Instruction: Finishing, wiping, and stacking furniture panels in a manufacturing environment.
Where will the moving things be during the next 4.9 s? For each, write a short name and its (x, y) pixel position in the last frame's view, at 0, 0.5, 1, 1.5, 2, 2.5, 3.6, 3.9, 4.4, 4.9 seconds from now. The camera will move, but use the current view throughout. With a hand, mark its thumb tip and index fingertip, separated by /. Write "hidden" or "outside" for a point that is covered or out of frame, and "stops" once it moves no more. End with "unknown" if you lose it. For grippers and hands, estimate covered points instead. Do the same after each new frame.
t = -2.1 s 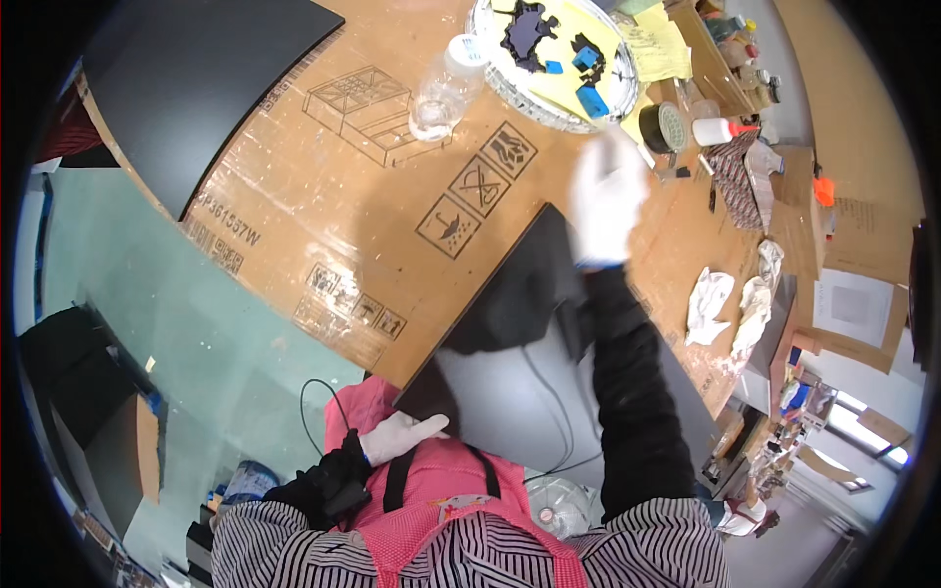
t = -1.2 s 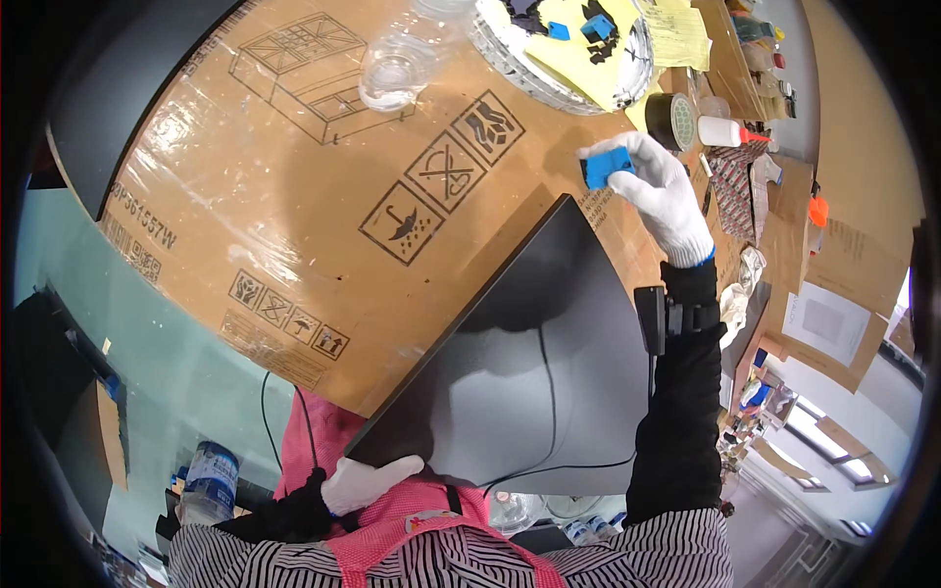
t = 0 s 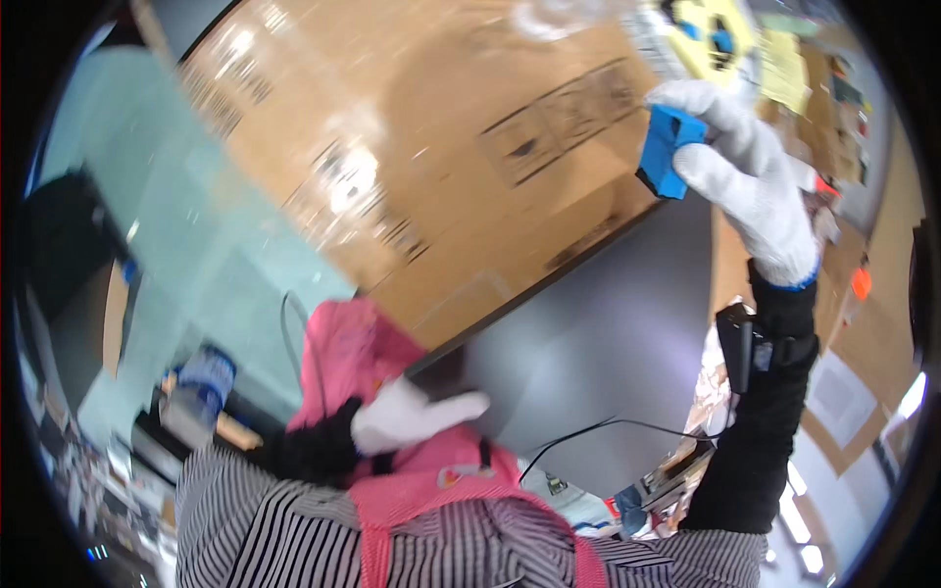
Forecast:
blue sponge block with a black-stained tip: (669, 151) (380, 348) (379, 340) (434, 295) (432, 292) (542, 223) (651, 148) (631, 163) (687, 147) (634, 173)
long black furniture panel with a rectangular slot: (603, 360) (569, 397) (569, 401) (531, 369) (533, 369) (554, 357) (583, 345) (578, 345) (587, 340) (555, 346)
left hand: (480, 407)/(481, 367) (531, 377)/(523, 368) (535, 371)/(512, 356) (471, 353)/(446, 390) (471, 357)/(448, 389) (462, 362)/(446, 358) (448, 362)/(433, 374) (449, 362)/(432, 378) (447, 371)/(426, 393) (455, 364)/(439, 373)
right hand: (677, 157)/(650, 107) (418, 353)/(373, 330) (412, 351)/(377, 328) (451, 312)/(430, 271) (448, 296)/(423, 269) (547, 236)/(542, 204) (645, 159)/(654, 131) (626, 178)/(633, 148) (678, 154)/(691, 133) (618, 184)/(636, 160)

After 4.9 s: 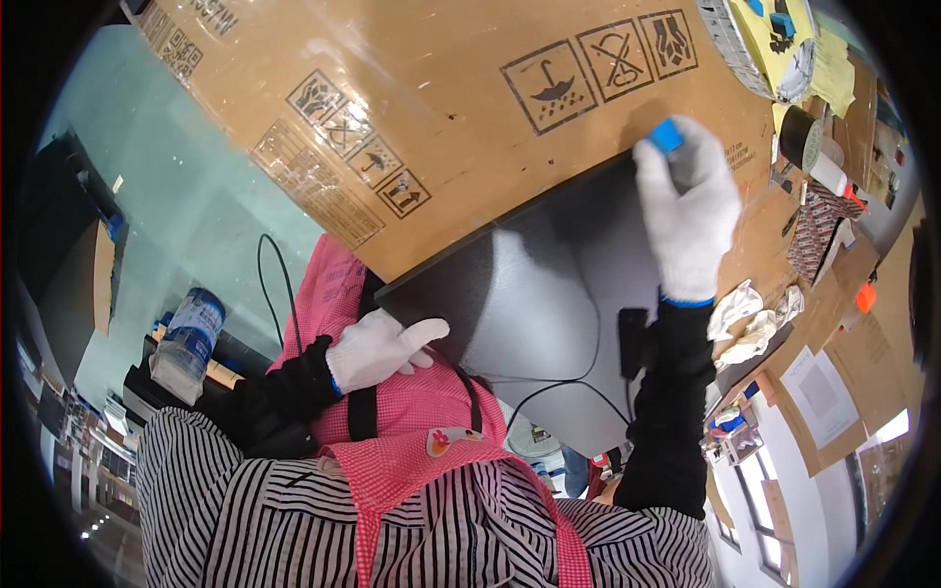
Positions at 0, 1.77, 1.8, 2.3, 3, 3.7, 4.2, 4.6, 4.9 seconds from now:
blue sponge block with a black-stained tip: (665, 137) (730, 137) (720, 134) (705, 191) (698, 288) (703, 285) (687, 352) (674, 378) (677, 358)
long black furniture panel with a rectangular slot: (551, 309) (556, 288) (552, 284) (533, 280) (504, 259) (484, 251) (481, 253) (479, 268) (501, 270)
left hand: (443, 323)/(426, 327) (434, 325)/(418, 337) (430, 326)/(413, 339) (426, 327)/(402, 358) (402, 302)/(388, 311) (422, 289)/(377, 293) (401, 274)/(361, 285) (383, 264)/(358, 277) (401, 276)/(337, 346)
right hand: (645, 145)/(669, 123) (734, 133)/(738, 123) (726, 134)/(728, 121) (705, 192)/(712, 174) (695, 290)/(704, 279) (697, 291)/(708, 277) (682, 353)/(692, 345) (671, 378)/(680, 373) (671, 360)/(684, 354)

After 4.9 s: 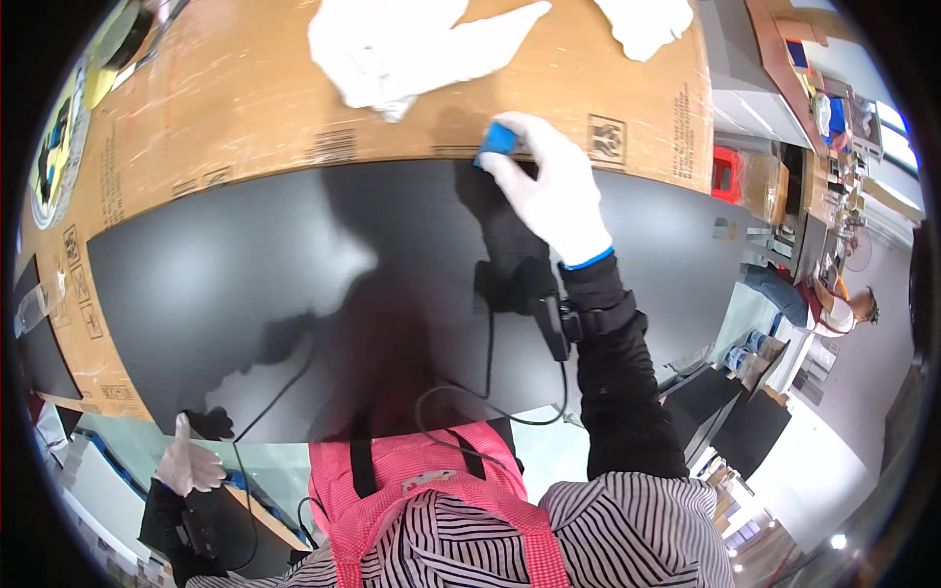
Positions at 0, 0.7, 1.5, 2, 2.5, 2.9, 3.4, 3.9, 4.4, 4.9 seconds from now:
blue sponge block with a black-stained tip: (496, 143) (656, 166) (757, 208) (759, 205) (744, 207) (732, 196) (740, 197) (735, 251) (734, 245) (729, 274)
left hand: (175, 410)/(209, 463) (444, 310)/(432, 350) (699, 255)/(674, 261) (705, 224)/(706, 223) (697, 221)/(696, 217) (699, 221)/(700, 217) (692, 217)/(694, 214) (691, 216)/(690, 212) (695, 216)/(689, 209) (689, 208)/(684, 199)
right hand: (490, 158)/(503, 122) (652, 172)/(658, 155) (752, 206)/(759, 201) (753, 204)/(759, 196) (749, 205)/(744, 198) (740, 196)/(728, 189) (747, 198)/(739, 189) (735, 253)/(736, 243) (733, 248)/(736, 238) (730, 276)/(729, 267)

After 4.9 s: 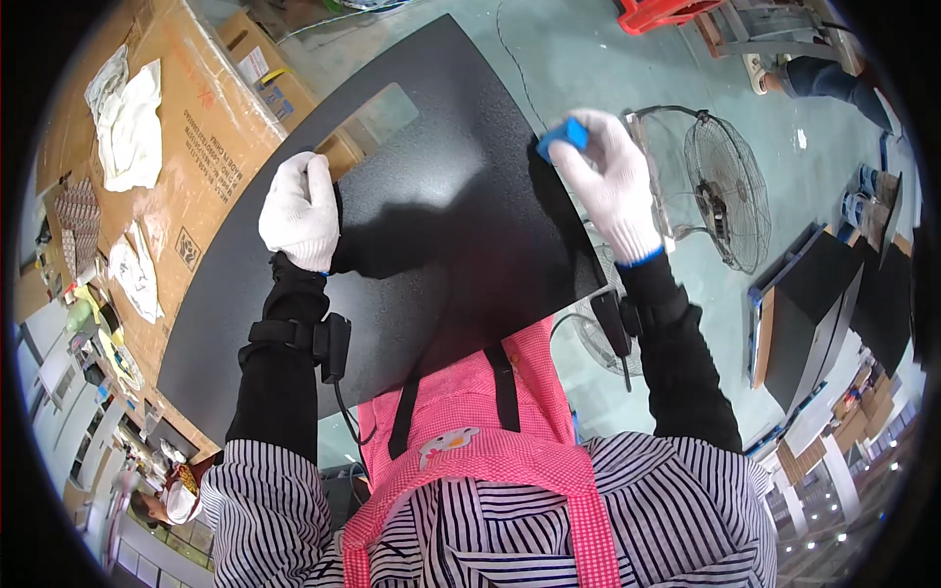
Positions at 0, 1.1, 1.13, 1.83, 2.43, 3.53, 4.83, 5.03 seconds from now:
blue sponge block with a black-stained tip: (562, 140) (618, 279) (619, 288) (601, 281) (613, 262) (597, 306) (447, 377) (385, 398)
left hand: (317, 161)/(310, 156) (300, 154)/(294, 153) (295, 155)/(289, 154) (276, 156)/(271, 157) (277, 154)/(276, 153) (264, 253)/(270, 243) (252, 335)/(246, 324) (251, 333)/(246, 322)
right hand: (555, 146)/(566, 123) (607, 285)/(623, 263) (609, 290)/(625, 268) (601, 283)/(608, 266) (608, 275)/(627, 246) (574, 312)/(609, 301) (428, 379)/(448, 379) (376, 400)/(385, 401)

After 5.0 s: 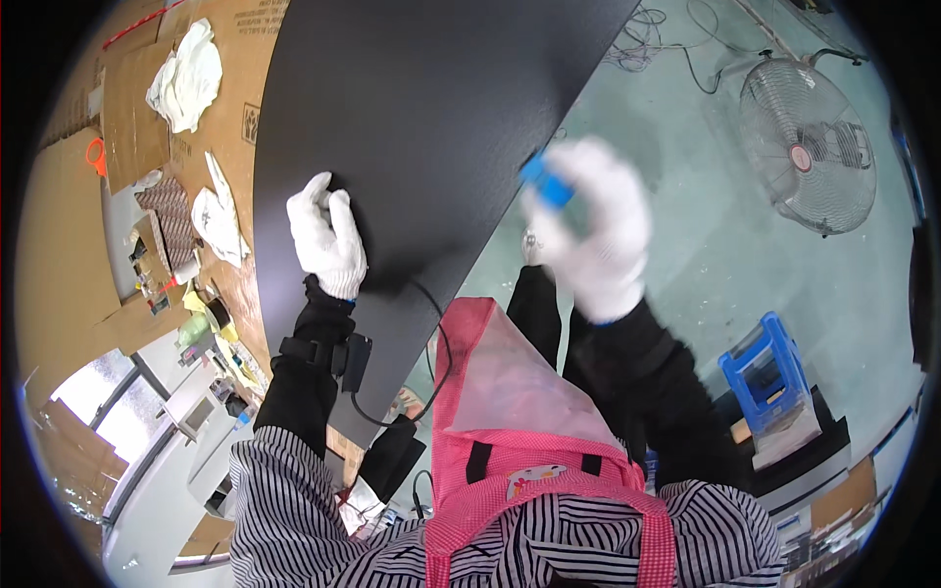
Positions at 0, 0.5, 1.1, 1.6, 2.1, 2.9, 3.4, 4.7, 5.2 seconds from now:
blue sponge block with a black-stained tip: (545, 179) (554, 179) (468, 304) (435, 355) (397, 408) (384, 433) (380, 438) (375, 461) (340, 434)
left hand: (334, 196)/(324, 179) (349, 174)/(338, 159) (319, 358)/(314, 343) (331, 381)/(322, 372) (326, 373)/(318, 365) (329, 371)/(318, 359) (310, 412)/(312, 407) (323, 410)/(323, 405) (326, 416)/(326, 411)
right hand: (532, 202)/(543, 173) (538, 203)/(562, 180) (463, 312)/(478, 306) (427, 358)/(434, 357) (393, 412)/(392, 410) (383, 432)/(383, 434) (380, 438)/(381, 439) (381, 459)/(370, 459) (345, 436)/(333, 430)

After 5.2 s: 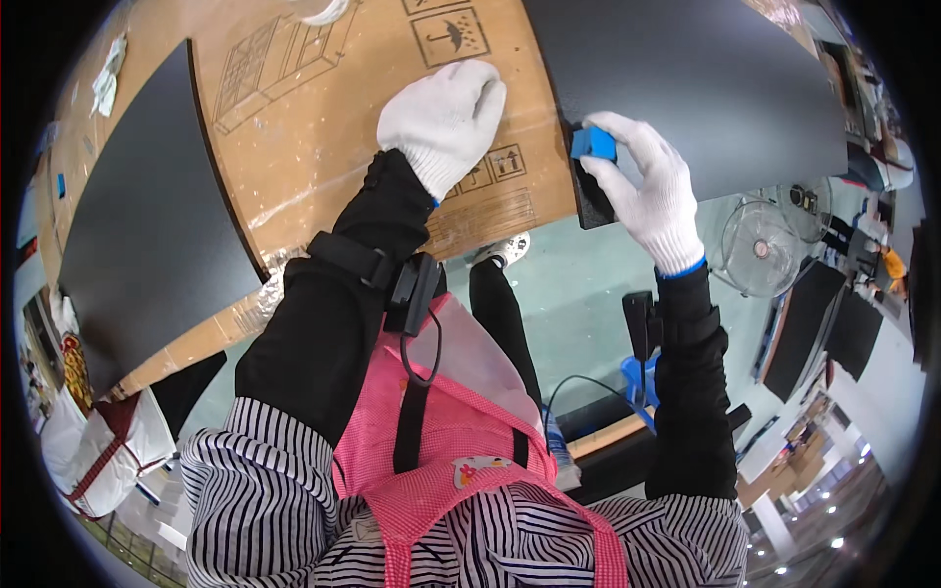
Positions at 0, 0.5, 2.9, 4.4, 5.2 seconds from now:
blue sponge block with a black-stained tip: (593, 144) (601, 300) hidden hidden hidden
long black furniture panel with a rectangular slot: (706, 88) (706, 88) (804, 91) hidden (756, 103)
left hand: (497, 85)/(490, 81) (487, 87)/(477, 85) (755, 11)/outside unknown
right hand: (597, 158)/(603, 121) (600, 313)/(605, 284) (791, 191)/(777, 192) (818, 71)/(792, 75) (814, 168)/(779, 161)

